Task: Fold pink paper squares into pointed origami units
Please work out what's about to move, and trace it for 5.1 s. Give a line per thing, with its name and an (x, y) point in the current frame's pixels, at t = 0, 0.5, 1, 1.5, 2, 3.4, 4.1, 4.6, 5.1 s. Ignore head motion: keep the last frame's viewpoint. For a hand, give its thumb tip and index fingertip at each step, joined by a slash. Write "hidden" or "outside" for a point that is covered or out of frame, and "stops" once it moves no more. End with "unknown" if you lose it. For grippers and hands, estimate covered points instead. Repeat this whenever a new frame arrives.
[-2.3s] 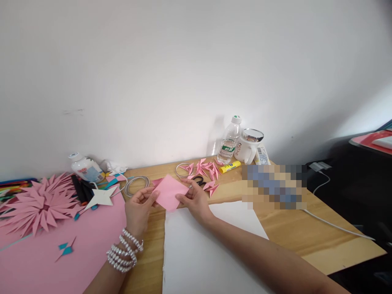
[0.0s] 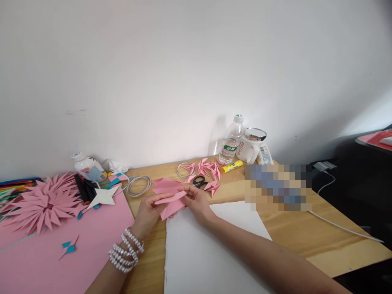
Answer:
pink paper square: (171, 203) (171, 200) (175, 198) (172, 205) (171, 208) (175, 212) stops
left hand: (172, 201)/(175, 194) (169, 204)/(173, 195) (165, 195)/(171, 189) (172, 198)/(176, 194) (171, 198)/(176, 195) (178, 200)/(183, 206) (178, 201)/(179, 210) stops
right hand: (178, 194)/(178, 193) (185, 186)/(178, 188) (181, 193)/(182, 184) (178, 196)/(177, 191) (177, 199)/(176, 197) (185, 190)/(181, 187) (231, 179)/(236, 166) unknown

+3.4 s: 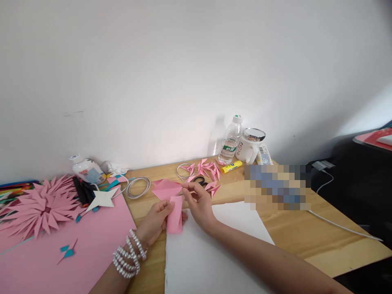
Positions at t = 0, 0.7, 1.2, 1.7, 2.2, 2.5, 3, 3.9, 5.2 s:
pink paper square: (175, 214) (176, 216) (176, 216) (176, 216) (168, 208) (170, 211) (171, 211) (172, 212) (174, 209)
left hand: (178, 202)/(183, 208) (178, 202)/(179, 212) (179, 202)/(178, 212) (177, 202)/(178, 210) (169, 198)/(172, 195) (171, 199)/(175, 196) (174, 201)/(174, 202) (173, 201)/(176, 199) (177, 206)/(175, 212)
right hand: (185, 191)/(181, 188) (231, 180)/(236, 167) unknown

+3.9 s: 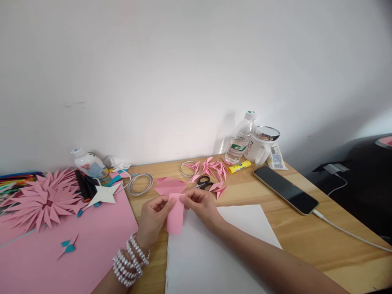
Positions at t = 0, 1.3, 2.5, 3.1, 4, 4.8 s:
pink paper square: (176, 213) (178, 210) (178, 211) (179, 210) (180, 223) (178, 216)
left hand: (176, 201)/(179, 199) (181, 207)/(179, 213) (180, 204)/(180, 211) (180, 205)/(179, 213) (183, 213)/(166, 225) (177, 209)/(164, 221)
right hand: (181, 198)/(183, 202) (184, 194)/(187, 200) (183, 196)/(186, 200) (181, 200)/(189, 202) (184, 210)/(182, 208) (188, 194)/(186, 194)

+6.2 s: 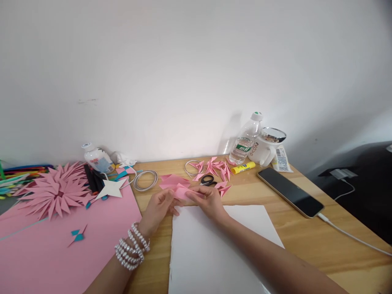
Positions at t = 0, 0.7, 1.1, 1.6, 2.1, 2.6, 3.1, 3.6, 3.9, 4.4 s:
left hand: (178, 192)/(182, 198) (184, 204)/(182, 202) (183, 203)/(184, 198) (182, 197)/(184, 197) (174, 192)/(177, 190) (181, 197)/(179, 194) (176, 193)/(176, 193) (178, 193)/(172, 177) (180, 194)/(175, 178) (177, 196)/(171, 174)
right hand: (188, 193)/(186, 197) (187, 196)/(186, 199) (187, 195)/(186, 198) (186, 198)/(186, 197) (183, 205)/(185, 187) (185, 202)/(184, 192) (192, 187)/(186, 186) (187, 193)/(181, 199) (183, 201)/(178, 194) (188, 192)/(182, 188)

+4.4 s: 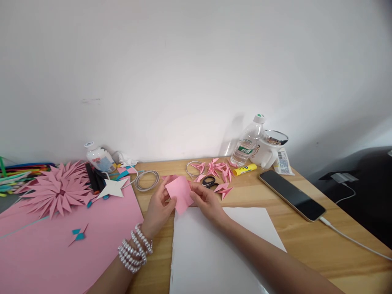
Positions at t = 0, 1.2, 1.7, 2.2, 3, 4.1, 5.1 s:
pink paper square: (180, 194) (187, 195) (185, 203) (183, 205) (182, 207) (182, 209) (184, 212)
left hand: (179, 197)/(173, 175) (177, 201)/(185, 191) (187, 202)/(189, 197) (186, 204)/(188, 201) (187, 205)/(185, 205) (187, 202)/(187, 204) (189, 205)/(187, 210)
right hand: (190, 193)/(184, 189) (193, 190)/(190, 184) (189, 195)/(186, 185) (189, 196)/(186, 187) (188, 199)/(185, 188) stops

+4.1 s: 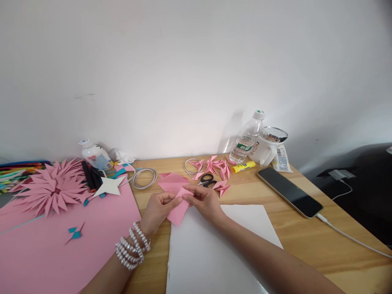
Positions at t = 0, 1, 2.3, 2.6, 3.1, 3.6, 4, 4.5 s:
right hand: (184, 196)/(182, 189) (183, 198)/(182, 194) (185, 198)/(183, 201) (187, 196)/(184, 194) (184, 201)/(183, 194) (184, 201)/(183, 197) (185, 201)/(180, 196) (185, 203)/(178, 195)

